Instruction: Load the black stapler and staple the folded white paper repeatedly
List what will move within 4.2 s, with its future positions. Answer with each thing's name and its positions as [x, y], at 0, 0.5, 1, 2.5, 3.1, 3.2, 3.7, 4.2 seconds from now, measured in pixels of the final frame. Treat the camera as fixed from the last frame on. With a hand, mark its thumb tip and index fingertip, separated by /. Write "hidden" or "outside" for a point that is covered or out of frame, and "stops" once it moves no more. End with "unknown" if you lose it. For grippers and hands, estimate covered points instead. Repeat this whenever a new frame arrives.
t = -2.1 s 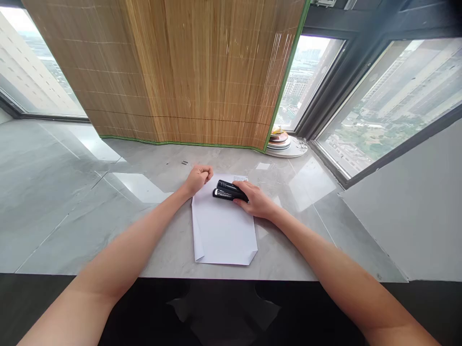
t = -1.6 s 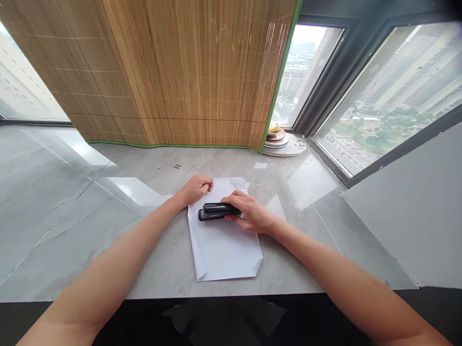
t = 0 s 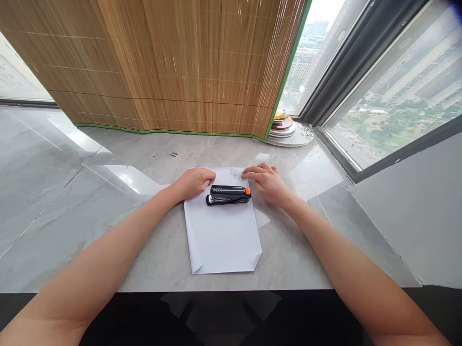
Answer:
black stapler: [229, 195] [229, 195] [227, 197] [242, 177] [247, 174] [234, 185] [225, 200] [224, 201]
small strip of staples: hidden hidden hidden hidden [202, 168] [202, 167] [210, 166] [221, 179]
left hand: [206, 181]/[206, 186] [205, 182]/[206, 187] [206, 182]/[206, 187] [207, 159]/[217, 165] [204, 162]/[208, 160] [204, 162]/[209, 161] [219, 167]/[219, 170] [225, 184]/[221, 186]
right hand: [255, 179]/[239, 180] [259, 168]/[255, 175] [236, 201]/[235, 192] [252, 180]/[239, 178] [246, 181]/[247, 173] [236, 193]/[238, 184] [228, 197]/[227, 189] [234, 190]/[221, 182]

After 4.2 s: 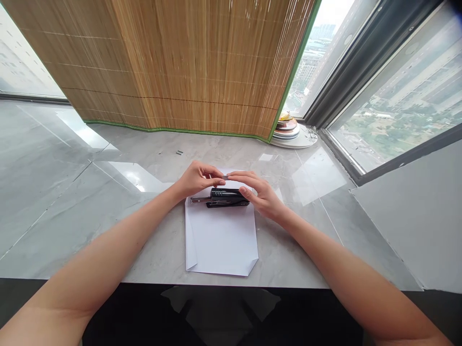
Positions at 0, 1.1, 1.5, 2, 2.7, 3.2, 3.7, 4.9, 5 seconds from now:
black stapler: [228, 198] [228, 198] [241, 185] [243, 184] [246, 188] [270, 168] [267, 178] [258, 181] [258, 181]
small strip of staples: [225, 177] [278, 163] stops
small strip of staples: [180, 152] [204, 161] [215, 165] [216, 179] hidden hidden hidden hidden hidden
left hand: [230, 182]/[225, 184] [206, 158]/[199, 157] [218, 169]/[213, 165] [227, 185]/[224, 182] [227, 195]/[227, 184] [222, 177]/[225, 169] [220, 179]/[225, 179] [235, 208]/[249, 196] [235, 208]/[249, 196]
right hand: [238, 188]/[225, 180] [224, 209]/[218, 188] [241, 189]/[235, 177] [242, 188]/[237, 177] [245, 193]/[239, 182] [266, 171]/[267, 160] [261, 183]/[258, 175] [254, 181]/[245, 176] [253, 181]/[245, 176]

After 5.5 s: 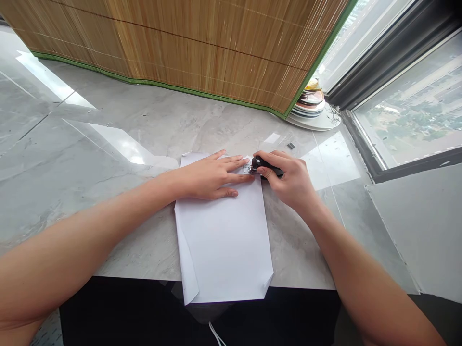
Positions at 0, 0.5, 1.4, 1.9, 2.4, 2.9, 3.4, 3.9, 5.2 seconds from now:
black stapler: [266, 166] [263, 167] [262, 166] [263, 166] [262, 167] [260, 167] [260, 167] [251, 168] [257, 161]
left hand: [237, 194]/[255, 182] [238, 194]/[255, 181] [240, 197]/[256, 182] [238, 196]/[256, 183] [239, 196]/[256, 182] [240, 197]/[255, 183] [240, 197]/[255, 183] [240, 197]/[252, 186] [219, 133]/[229, 130]
right hand: [261, 165]/[250, 160] [260, 167]/[249, 163] [258, 168]/[246, 164] [260, 167]/[249, 163] [259, 168]/[246, 162] [257, 168]/[245, 164] [256, 168]/[245, 165] [253, 170]/[244, 171] [251, 167]/[261, 166]

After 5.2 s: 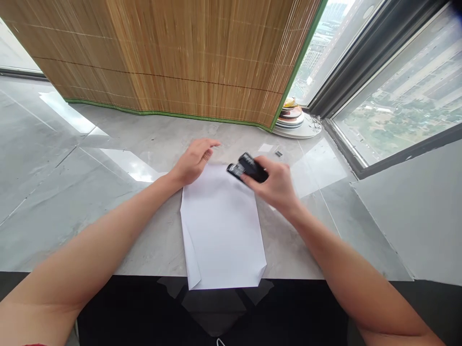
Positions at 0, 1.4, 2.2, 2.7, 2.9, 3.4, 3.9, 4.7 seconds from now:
black stapler: [248, 170] [223, 192] [278, 183] [278, 183] [278, 183] [278, 183] [278, 183] [211, 178]
folded white paper: [222, 224] [222, 227] [273, 209] [272, 209] [272, 209] [272, 209] [272, 209] [195, 200]
left hand: [214, 150]/[222, 146] [189, 129]/[193, 144] [190, 132]/[193, 145] [177, 125]/[181, 141] [177, 128]/[183, 141] [120, 168]/[114, 160] [115, 174]/[111, 164] [88, 191]/[80, 178]
right hand: [242, 175]/[251, 174] [225, 205]/[210, 175] [283, 196]/[280, 189] [299, 157]/[301, 167] [297, 157]/[294, 167] [298, 157]/[292, 164] [296, 160]/[292, 162] [214, 161]/[209, 150]

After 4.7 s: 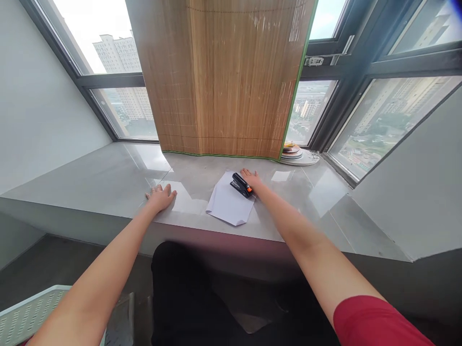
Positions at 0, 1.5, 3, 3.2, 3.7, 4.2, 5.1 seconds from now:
black stapler: [242, 185] [254, 194] [254, 194] [254, 194] [254, 194] [252, 193] [238, 184]
folded white paper: [232, 200] [209, 200] [244, 206] stops
left hand: [175, 192]/[169, 186] [211, 202]/[201, 191] [246, 205]/[237, 197] [229, 196]/[233, 192] [220, 197]/[228, 188] [221, 190]/[226, 183] [212, 186]/[217, 182]
right hand: [243, 178]/[239, 173] [292, 192]/[292, 200] [269, 197]/[271, 191] [276, 199]/[270, 195] [275, 200]/[268, 198] [250, 198]/[250, 192] [244, 187]/[236, 183]

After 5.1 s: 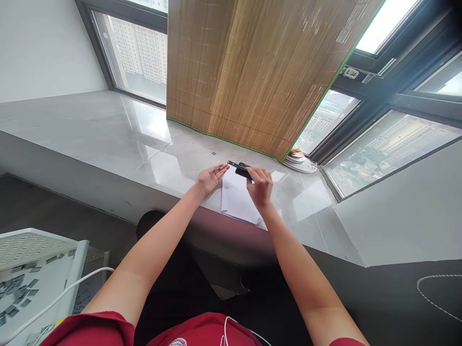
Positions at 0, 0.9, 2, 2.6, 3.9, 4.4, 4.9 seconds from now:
black stapler: [245, 171] hidden [247, 187] [247, 187] [247, 186] stops
small strip of staples: [218, 169] [229, 175] [282, 172] stops
left hand: [217, 166]/[223, 164] [234, 179]/[237, 179] [216, 162]/[216, 162] [211, 159]/[217, 153] [240, 175]/[243, 172] [237, 175]/[243, 174] [242, 182]/[241, 180]
right hand: [251, 175]/[244, 170] [229, 178]/[228, 184] [289, 185]/[286, 185] [286, 190]/[282, 190] [250, 193]/[250, 180] [251, 193]/[251, 181] [255, 191]/[253, 182]

